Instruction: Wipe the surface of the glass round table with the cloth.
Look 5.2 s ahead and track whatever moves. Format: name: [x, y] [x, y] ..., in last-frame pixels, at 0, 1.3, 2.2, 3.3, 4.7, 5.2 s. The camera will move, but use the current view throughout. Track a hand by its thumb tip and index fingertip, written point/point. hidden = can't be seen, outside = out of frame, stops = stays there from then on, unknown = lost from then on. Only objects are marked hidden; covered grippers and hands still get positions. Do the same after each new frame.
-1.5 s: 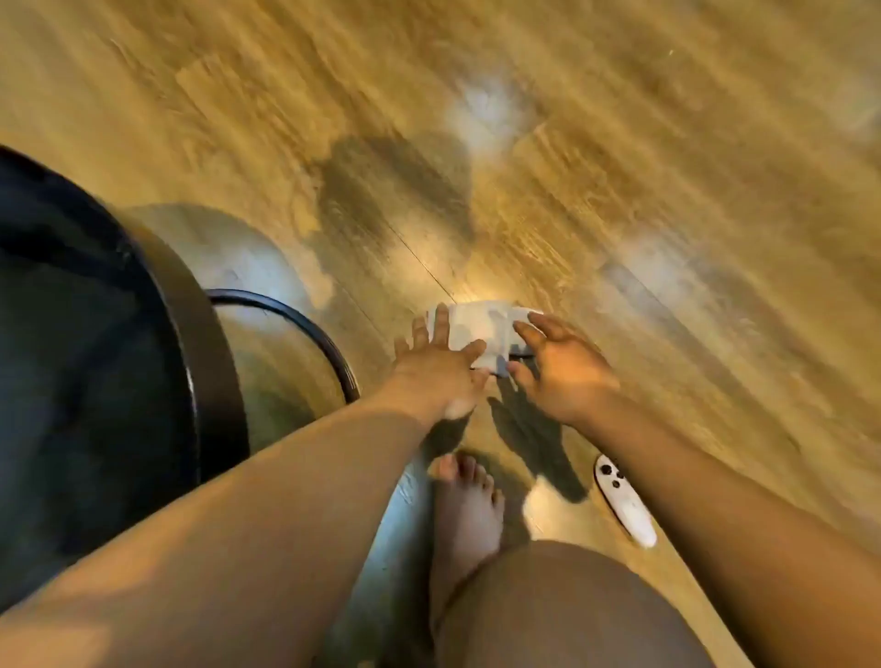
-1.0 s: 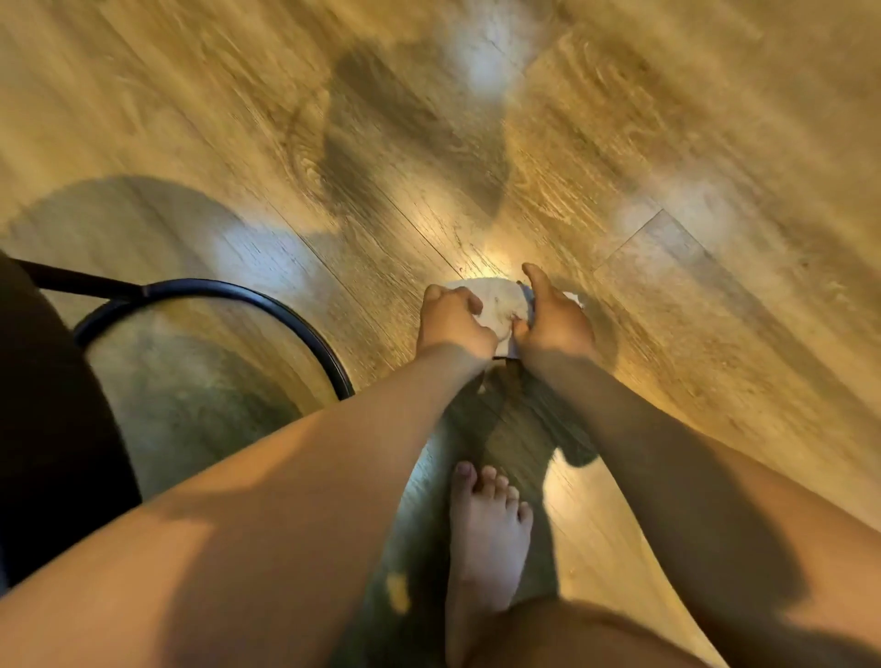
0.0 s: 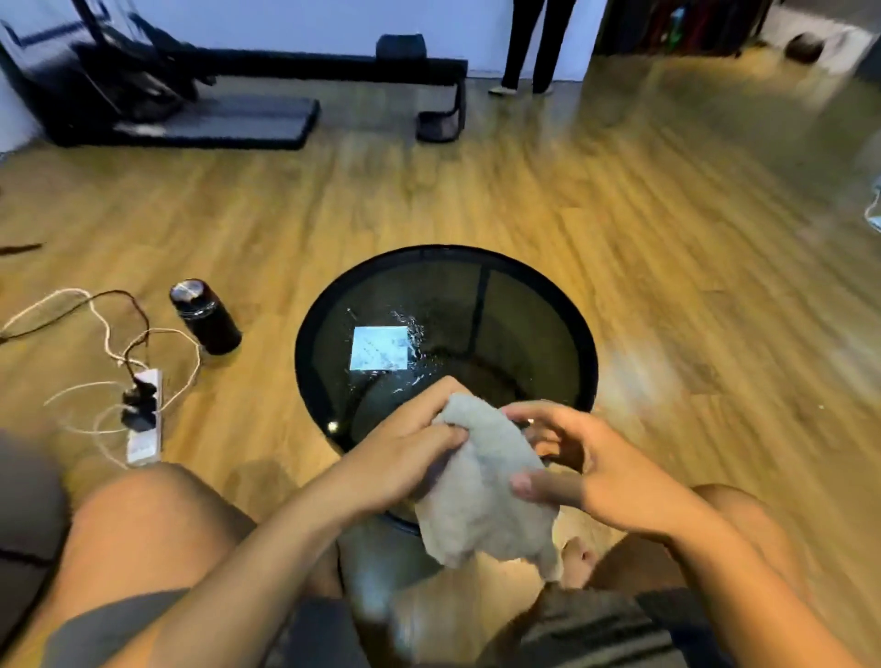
white frayed cloth: [485, 489] [530, 376] [435, 431] [414, 437] [539, 333] [396, 410]
left hand: [464, 436]/[475, 436] [428, 415]/[419, 377] [422, 408]/[414, 375] [412, 404]/[408, 372] [388, 393]/[378, 364] [381, 386]/[368, 357]
right hand: [504, 490]/[496, 443] [529, 378]/[530, 352] [412, 468]/[417, 444] [395, 463]/[403, 450] [534, 329]/[546, 324] [387, 426]/[393, 421]

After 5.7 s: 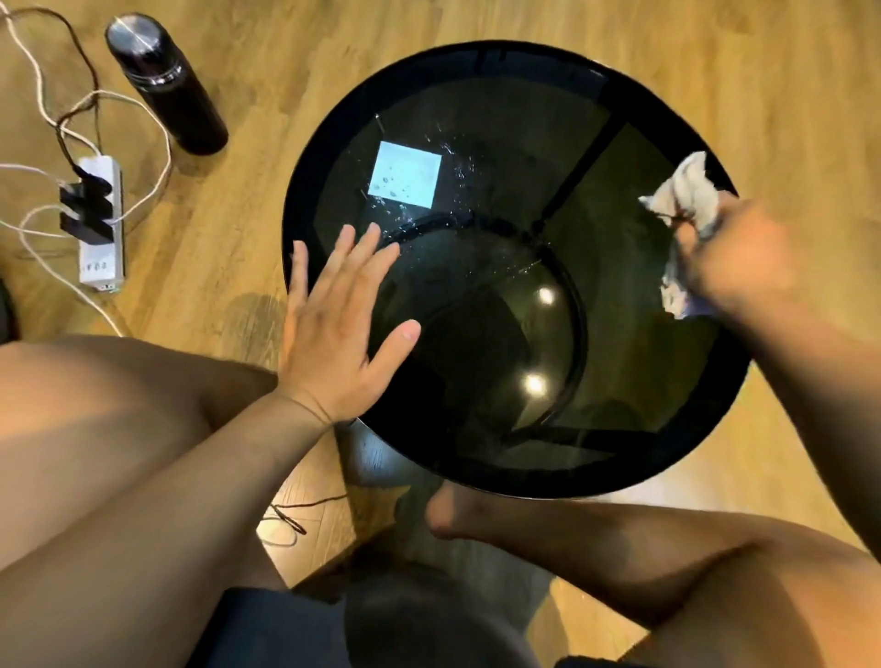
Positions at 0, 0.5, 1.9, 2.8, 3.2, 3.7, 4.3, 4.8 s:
white frayed cloth: [687, 220] [415, 337] [589, 397] [474, 405] [531, 485] [565, 385] [710, 232] [461, 350]
left hand: [411, 310]/[390, 243] [402, 307]/[387, 240] [400, 308]/[380, 242] [440, 292]/[472, 314] [542, 411]/[525, 408] [461, 325]/[442, 288] [388, 278]/[357, 218] [373, 272]/[355, 217]
right hand: [682, 229]/[698, 231] [401, 356]/[413, 348] [619, 407]/[631, 393] [500, 338]/[462, 346] [554, 420]/[572, 376] [657, 299]/[673, 258] [702, 251]/[727, 223] [350, 364]/[352, 331]

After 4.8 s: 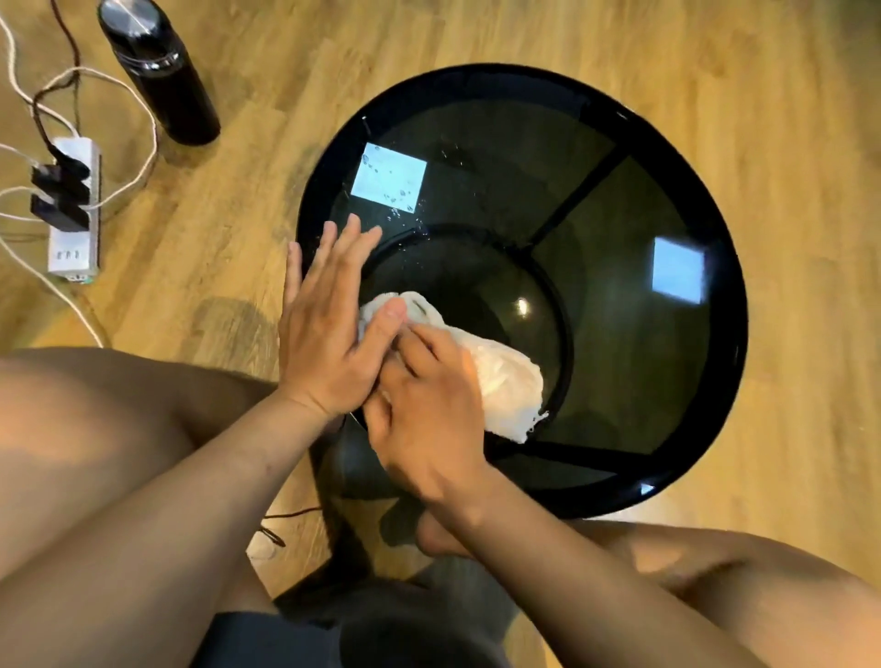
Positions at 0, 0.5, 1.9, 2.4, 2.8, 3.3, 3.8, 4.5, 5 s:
white frayed cloth: [475, 369] [681, 224] [596, 359] [568, 473] [638, 506] [579, 378] [607, 222] [594, 253] [564, 347]
left hand: [397, 288]/[375, 230] [398, 285]/[370, 227] [392, 288]/[369, 232] [513, 358]/[528, 365] [546, 435]/[552, 397] [360, 222]/[334, 180] stops
right hand: [364, 379]/[363, 344] [682, 218]/[686, 217] [517, 365]/[523, 338] [631, 420]/[544, 383] [721, 478]/[695, 417] [540, 373]/[562, 321] [583, 209]/[594, 174] [570, 294]/[562, 251] [540, 365]/[538, 316]

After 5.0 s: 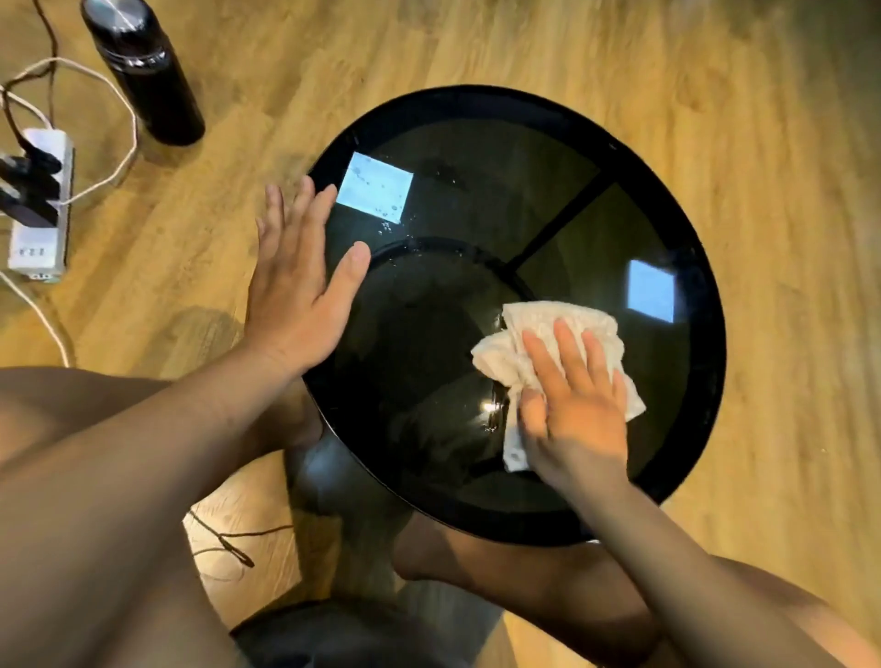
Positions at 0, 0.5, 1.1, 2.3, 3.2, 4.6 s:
white frayed cloth: [553, 369] [497, 118] [496, 447] [392, 309] [469, 360] [326, 184]
left hand: [356, 241]/[330, 188] [354, 241]/[329, 185] [358, 242]/[329, 184] [364, 245]/[343, 168] [386, 290]/[363, 216] [390, 290]/[349, 208]
right hand: [530, 388]/[527, 337] [477, 120]/[483, 87] [477, 510]/[463, 440] [355, 382]/[333, 347] [439, 395]/[420, 358] [323, 188]/[296, 173]

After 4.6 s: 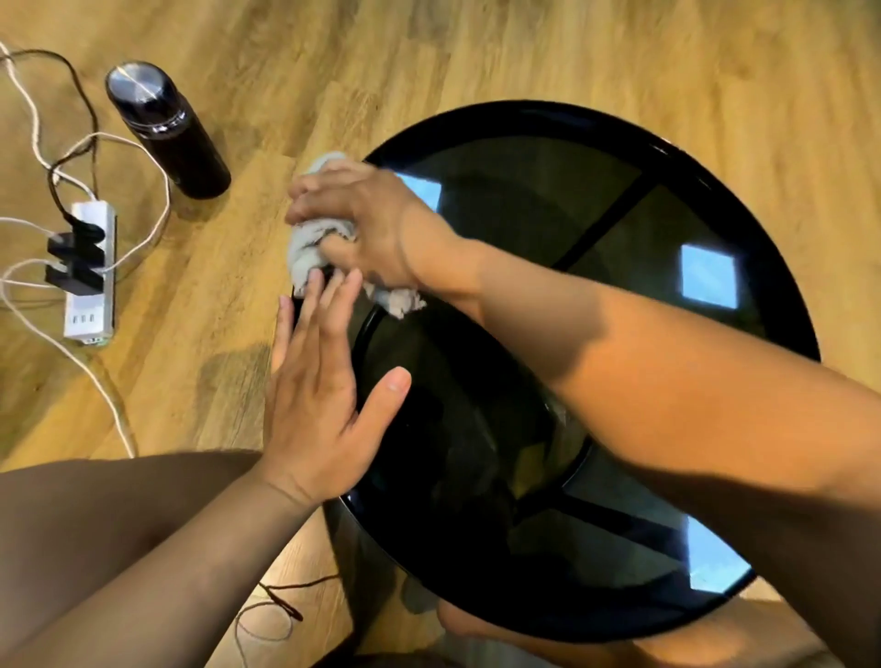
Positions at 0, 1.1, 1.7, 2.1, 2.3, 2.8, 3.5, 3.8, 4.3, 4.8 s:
white frayed cloth: [330, 237] [296, 545] outside outside outside outside [772, 640] [557, 492] [548, 485] [560, 519]
left hand: [401, 356]/[350, 267] [319, 305]/[355, 320] [591, 628]/[584, 552] outside/[688, 640] outside/[749, 644] outside/[615, 621] [595, 479]/[536, 421] [395, 397]/[363, 364] [390, 437]/[396, 410] [389, 590]/[384, 557]
right hand: [327, 243]/[299, 229] [354, 496]/[338, 436] outside/[610, 611] outside/[839, 589] outside/[815, 594] outside outside [712, 490]/[739, 469] [713, 523]/[693, 520] [688, 665]/[671, 606]

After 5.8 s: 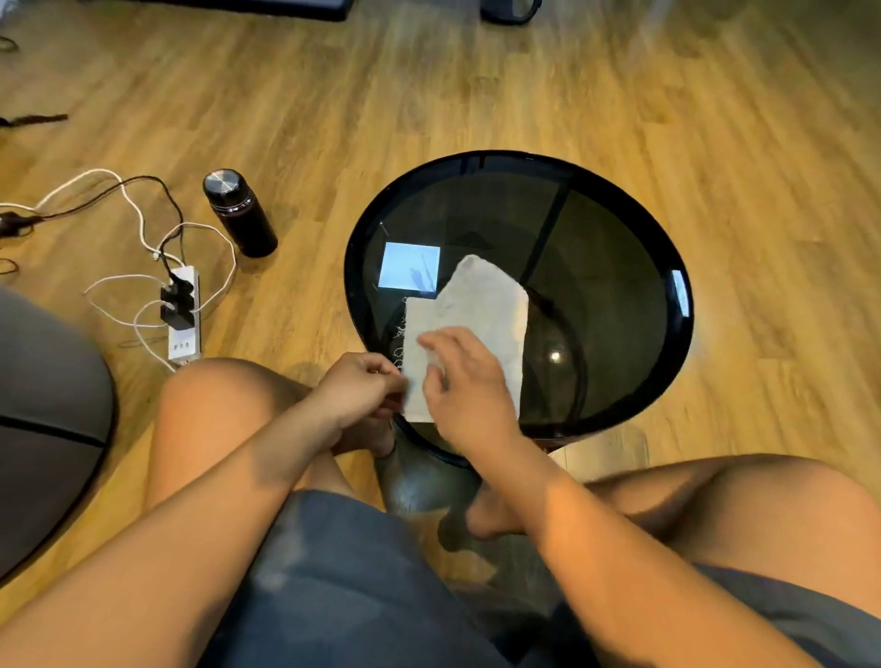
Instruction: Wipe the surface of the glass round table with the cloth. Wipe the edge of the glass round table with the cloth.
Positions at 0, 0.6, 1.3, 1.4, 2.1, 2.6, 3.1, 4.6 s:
white frayed cloth: [468, 337] [452, 362] [598, 331] [633, 326] [594, 323] [447, 106] [356, 208] [480, 144]
left hand: [404, 380]/[405, 388] [418, 386]/[400, 359] [653, 435]/[636, 303] [662, 427]/[656, 287] [475, 300]/[479, 241] [361, 225]/[364, 227] [353, 232]/[338, 233] [470, 183]/[459, 154]
right hand: [435, 370]/[419, 339] [487, 338]/[510, 337] [633, 312]/[596, 333] [688, 315]/[625, 322] [593, 276]/[592, 262] [464, 115]/[439, 105] [343, 197]/[362, 214] [479, 133]/[498, 157]

